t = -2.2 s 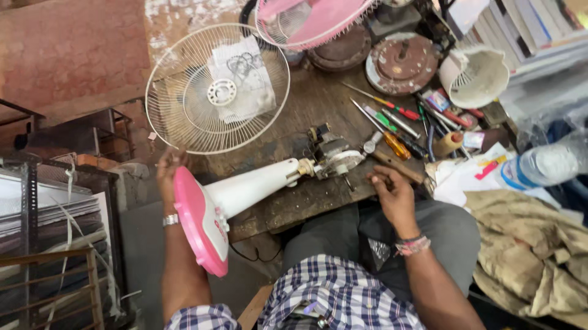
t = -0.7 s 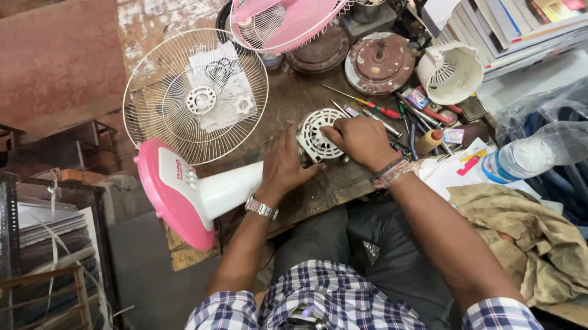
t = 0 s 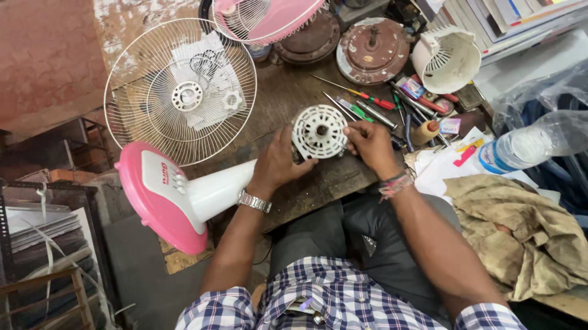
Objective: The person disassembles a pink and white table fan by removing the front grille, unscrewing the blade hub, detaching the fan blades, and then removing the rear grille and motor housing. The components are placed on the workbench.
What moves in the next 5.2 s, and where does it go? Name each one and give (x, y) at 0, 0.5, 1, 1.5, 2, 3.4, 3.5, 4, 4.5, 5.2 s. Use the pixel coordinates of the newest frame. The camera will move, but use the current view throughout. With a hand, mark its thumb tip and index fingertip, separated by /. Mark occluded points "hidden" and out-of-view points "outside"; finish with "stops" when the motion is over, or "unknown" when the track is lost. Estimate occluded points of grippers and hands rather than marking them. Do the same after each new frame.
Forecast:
orange-handled screwdriver: (338, 105) (338, 105) (338, 105) (338, 105) (338, 105) (338, 105) (338, 105) (338, 105) (338, 105) (372, 116)
left hand: (314, 162)/(290, 122) (313, 156)/(290, 119) (311, 158)/(292, 118) (312, 160)/(291, 117) (312, 163)/(292, 118) (311, 158)/(315, 131) (311, 158)/(315, 130) (310, 146)/(310, 135) (306, 142)/(291, 113) (315, 151)/(290, 110)
right hand: (345, 131)/(343, 131) (342, 126)/(340, 123) (342, 131)/(341, 127) (344, 134)/(346, 126) (343, 138)/(344, 117) (340, 138)/(343, 110) (340, 138)/(343, 110) (356, 118)/(364, 104) (383, 140)/(387, 139) (380, 131)/(388, 114)

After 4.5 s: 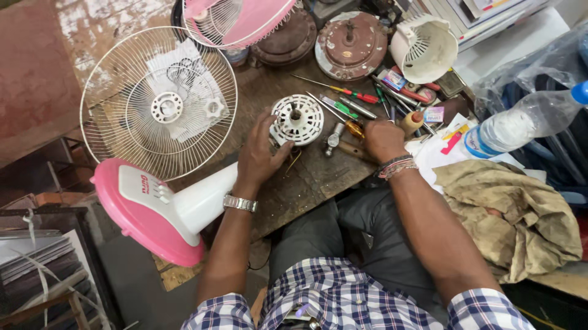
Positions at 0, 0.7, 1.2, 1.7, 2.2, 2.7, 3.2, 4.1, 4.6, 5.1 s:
orange-handled screwdriver: (346, 123) (354, 111) (377, 94) (298, 102) hidden hidden hidden hidden hidden (297, 107)
left hand: (291, 142)/(273, 115) (301, 150)/(272, 112) (298, 153)/(276, 116) (297, 153)/(285, 123) (297, 154)/(287, 124) stops
right hand: (369, 133)/(373, 132) (363, 126)/(370, 108) (386, 94)/(410, 75) (301, 100)/(309, 61) (265, 66)/(261, 62) (263, 83)/(259, 91) (247, 132)/(265, 114) (274, 106)/(274, 88) (284, 105)/(280, 98) (302, 117)/(302, 83)

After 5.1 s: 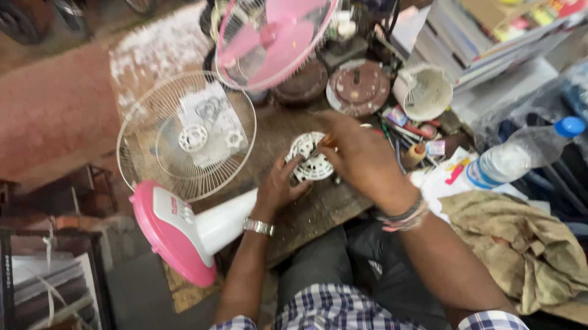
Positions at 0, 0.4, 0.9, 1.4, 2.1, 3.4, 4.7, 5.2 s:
orange-handled screwdriver: (325, 142) (422, 116) (372, 147) (348, 161) stops
black-handled screwdriver with silver cap: (374, 159) (374, 159) (369, 155) (366, 153) (371, 159) hidden (309, 141) (305, 137)
right hand: (320, 149)/(322, 119) (425, 126)/(451, 115) (375, 161)/(378, 149) (376, 156)/(376, 148) (362, 167)/(388, 131) (300, 151)/(301, 138) (291, 152)/(304, 153) (287, 151)/(302, 152)

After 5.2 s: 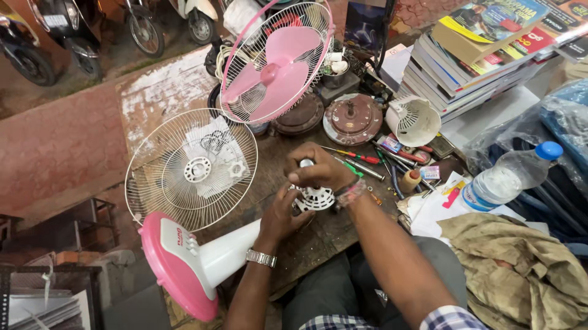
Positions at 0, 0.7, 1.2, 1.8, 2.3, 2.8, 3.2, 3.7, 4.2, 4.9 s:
pink and white table fan body with motor: (234, 248) (232, 244) (233, 246) (231, 247) (229, 243) (228, 244) (230, 245) (230, 244) (230, 244) (237, 236)
black-handled screwdriver with silver cap: (306, 166) (308, 160) (312, 161) (302, 176) (311, 181) (301, 174) (294, 169) (296, 166) hidden hidden
left hand: (313, 213)/(301, 191) (308, 206)/(293, 188) (310, 209)/(300, 184) (308, 213)/(299, 184) (307, 212)/(300, 184) (308, 210)/(299, 184) (308, 209)/(299, 189) (309, 210)/(300, 186) (309, 209)/(299, 183) (306, 186)/(300, 176)
right hand: (290, 179)/(304, 180) (289, 160)/(294, 154) (290, 159)/(296, 152) (282, 166)/(289, 166) (288, 177)/(294, 162) (299, 181)/(301, 170) (289, 177)/(302, 161) (291, 179)/(300, 159) (291, 176)/(297, 159) (293, 173)/(288, 163)

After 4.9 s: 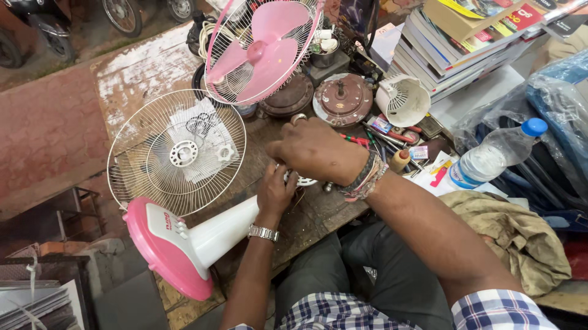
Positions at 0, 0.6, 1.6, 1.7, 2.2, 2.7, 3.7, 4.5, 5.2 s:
left hand: (297, 173)/(290, 164) (297, 176)/(290, 172) (297, 173)/(292, 165) (304, 166)/(299, 159) (297, 174)/(293, 167) (300, 177)/(295, 168) (301, 185)/(294, 174) stops
right hand: (284, 160)/(278, 150) (353, 144)/(363, 90) (361, 173)/(363, 126) (360, 174)/(361, 126) (348, 173)/(351, 126) (298, 198)/(311, 148) (291, 157)/(291, 152) (272, 177)/(279, 175) (281, 159)/(284, 152)

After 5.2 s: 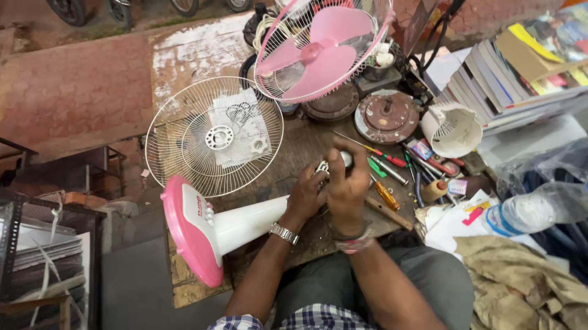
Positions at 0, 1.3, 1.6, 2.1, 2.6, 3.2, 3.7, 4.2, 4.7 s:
black-handled screwdriver with silver cap: (344, 161) (335, 149) (341, 160) (339, 155) (330, 161) (331, 156) (332, 154) (330, 156) hidden
left hand: (332, 186)/(328, 173) (332, 180)/(330, 172) (331, 178)/(327, 167) (332, 178)/(330, 165) (330, 176)/(329, 164) (332, 179)/(329, 170) (332, 178)/(328, 168) (330, 179)/(326, 172) (322, 179)/(320, 173)
right hand: (330, 158)/(332, 150) (319, 151)/(321, 156) (320, 148)/(326, 148) (317, 144)/(323, 144) (311, 155)/(316, 152) (312, 159)/(320, 160) (313, 160)/(321, 161) (311, 166)/(316, 164) (317, 173)/(323, 153)

